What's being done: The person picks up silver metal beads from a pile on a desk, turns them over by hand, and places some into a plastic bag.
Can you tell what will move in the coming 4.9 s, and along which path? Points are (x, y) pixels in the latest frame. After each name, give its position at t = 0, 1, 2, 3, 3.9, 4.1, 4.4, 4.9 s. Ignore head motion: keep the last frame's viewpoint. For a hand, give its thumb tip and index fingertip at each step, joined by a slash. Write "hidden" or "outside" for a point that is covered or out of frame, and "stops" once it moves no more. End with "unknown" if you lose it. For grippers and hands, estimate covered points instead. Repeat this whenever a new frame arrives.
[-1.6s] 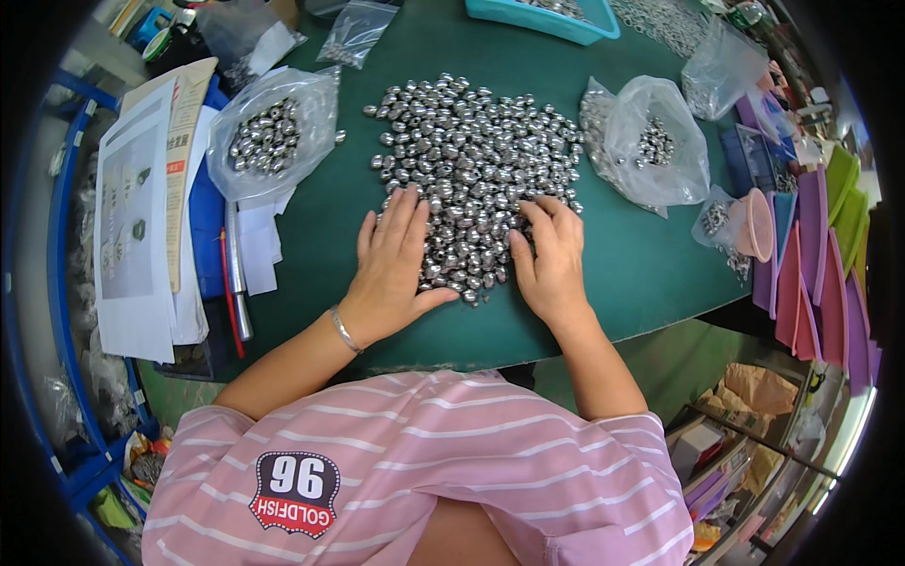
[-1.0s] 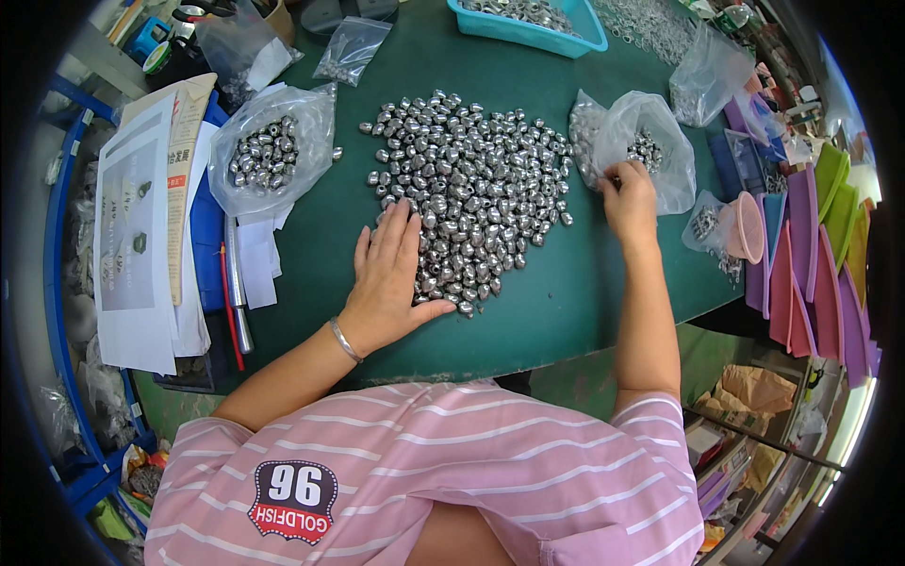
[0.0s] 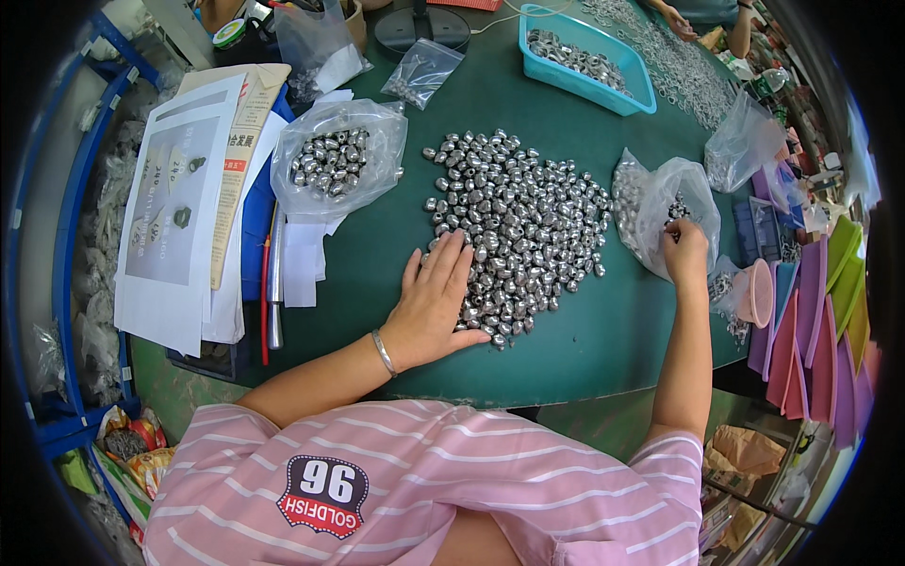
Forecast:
pile of silver beads: (515, 229) (510, 230) (501, 230) (497, 219) (488, 212) (486, 209) stops
left hand: (482, 338)/(467, 247) (481, 346)/(464, 244) (490, 345)/(468, 239) (500, 339)/(477, 240) (514, 321)/(482, 238) (517, 314)/(481, 238) (517, 324)/(480, 236) unknown
right hand: (669, 234)/(672, 227) (578, 208)/(593, 181) (546, 214)/(539, 203) (514, 363)/(556, 281) (495, 335)/(536, 261) (492, 320)/(520, 256) (489, 293)/(508, 242) (506, 251)/(506, 219)

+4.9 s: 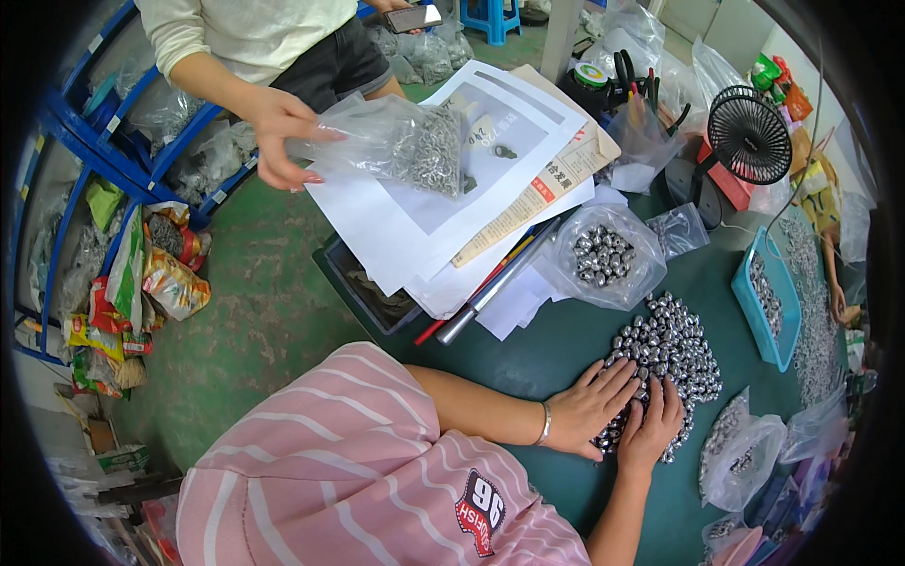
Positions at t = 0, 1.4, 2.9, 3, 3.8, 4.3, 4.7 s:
right hand: (639, 403)/(656, 382) (667, 411)/(675, 406) (647, 415)/(650, 411) (647, 416)/(652, 411) (614, 439)/(633, 433) (604, 447)/(639, 440) (600, 452)/(636, 445)

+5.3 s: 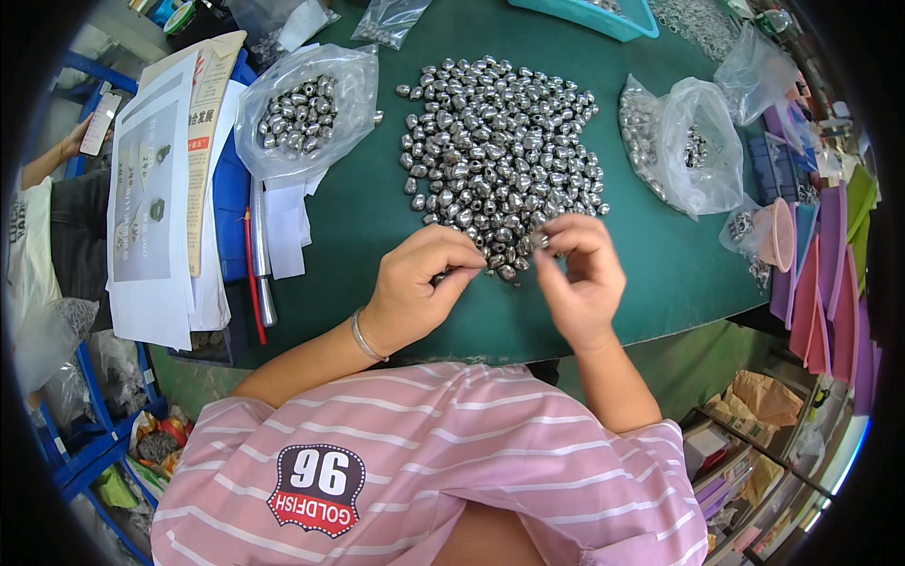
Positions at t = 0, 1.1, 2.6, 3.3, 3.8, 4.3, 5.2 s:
pile of silver beads: (501, 156) (501, 149) (495, 185) (491, 202) (496, 191) (496, 201) (474, 207)
left hand: (469, 269)/(476, 261) (416, 200)/(414, 182) (464, 78)/(472, 84) (481, 191)/(477, 154) (487, 246)/(466, 156) (443, 208)/(428, 152) (460, 373)/(470, 333)
right hand: (535, 252)/(551, 245) (474, 208)/(472, 191) (501, 88)/(488, 92) (526, 214)/(529, 183) (490, 254)/(539, 200) (563, 215)/(577, 190) (516, 161)/(507, 154)

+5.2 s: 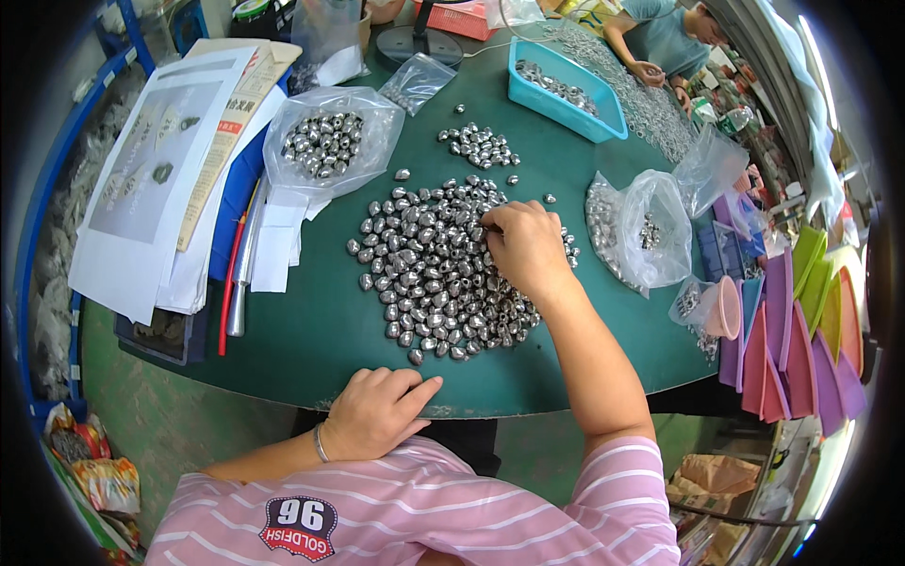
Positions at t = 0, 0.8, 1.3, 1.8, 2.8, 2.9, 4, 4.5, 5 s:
right hand: (496, 233)/(489, 227) (670, 240)/(674, 227) (550, 208)/(547, 200) (491, 143)/(490, 131) (455, 256)/(446, 249) (465, 238)/(457, 231) (470, 354)/(461, 323) (454, 295)/(456, 277) (665, 241)/(676, 233)

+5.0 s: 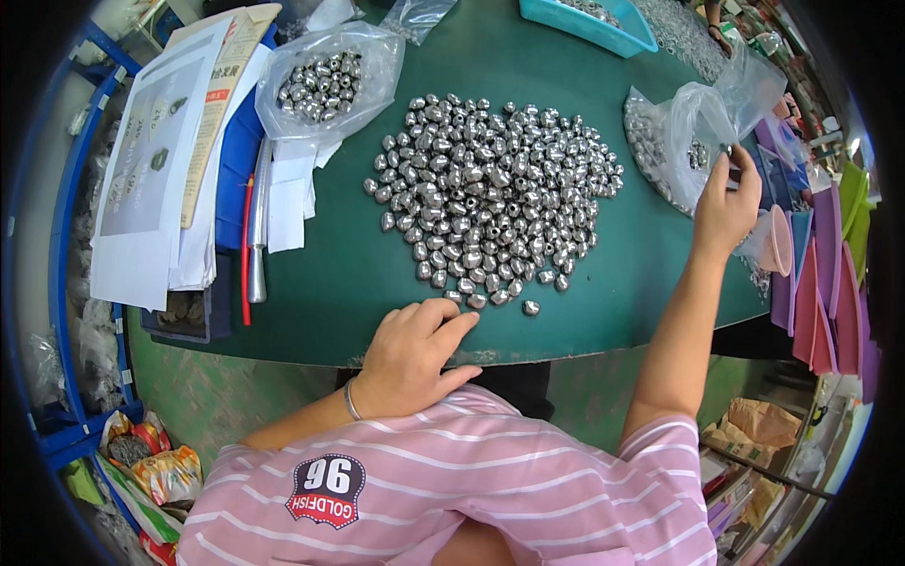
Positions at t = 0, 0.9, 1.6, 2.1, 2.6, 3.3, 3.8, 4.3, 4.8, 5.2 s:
silver oval bead: (530, 307) (483, 331) (463, 333) (461, 334) (466, 334) (422, 326) stops
silver oval bead: hidden (474, 299) (474, 299) (474, 299) (474, 299) (474, 318) (469, 333) hidden hidden hidden
left hand: (471, 370)/(473, 319) (464, 356)/(457, 323) (453, 341)/(449, 326) (449, 340)/(447, 329) (445, 343)/(453, 331) (446, 325)/(453, 312) (453, 328)/(458, 327) (434, 316)/(447, 318) (447, 322)/(452, 311) (448, 323)/(454, 315)
right hand: (713, 156)/(723, 147) (486, 338)/(492, 325) (471, 345)/(485, 324) (467, 343)/(484, 322) (475, 348)/(479, 342) (478, 322)/(485, 308) (468, 339)/(497, 319) (481, 300)/(471, 282) (474, 322)/(477, 304) (467, 332)/(481, 316)

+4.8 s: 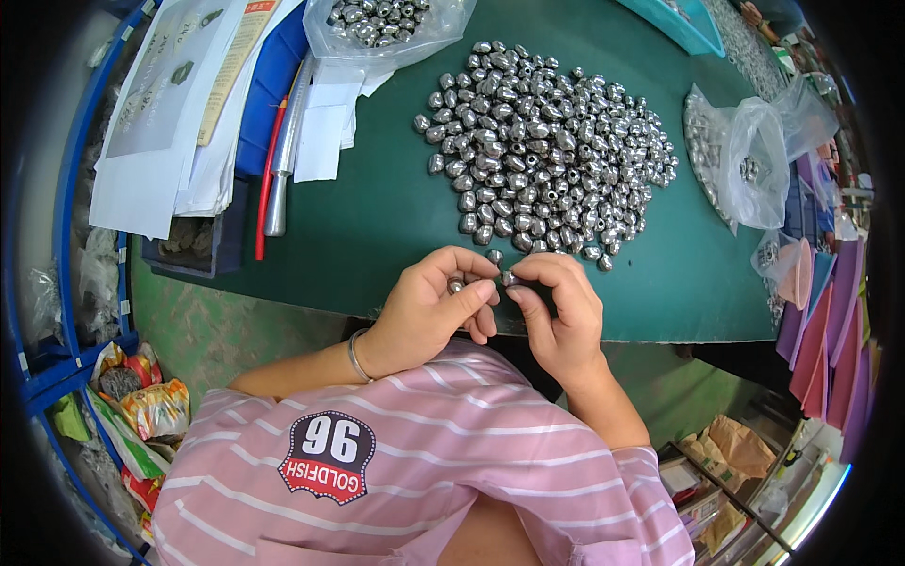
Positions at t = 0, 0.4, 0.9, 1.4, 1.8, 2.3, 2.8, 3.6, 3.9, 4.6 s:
silver oval bead: (508, 279) (505, 288) (765, 185) hidden hidden hidden hidden hidden hidden hidden
silver oval bead: hidden hidden hidden hidden (503, 289) (505, 287) (504, 290) (461, 284) (456, 290) (446, 294)
silver oval bead: (493, 256) (493, 256) (493, 256) (493, 256) (493, 256) (493, 256) (493, 256) (491, 260) (507, 271) (501, 285)
left hand: (486, 285)/(491, 274) (486, 286)/(492, 278) (480, 288)/(484, 277) (485, 291)/(491, 283) (492, 295)/(498, 279) (488, 294)/(500, 279) (488, 294)/(501, 282) (450, 274)/(467, 264) (444, 263)/(457, 266) (455, 268)/(467, 268)
right hand: (513, 290)/(522, 271) (505, 300)/(526, 285) (758, 193)/(762, 184) (543, 289)/(542, 269) (509, 302)/(528, 279) (511, 302)/(547, 288) (508, 300)/(542, 294) (499, 279)/(511, 259) (498, 279)/(519, 261) (490, 294)/(530, 272)

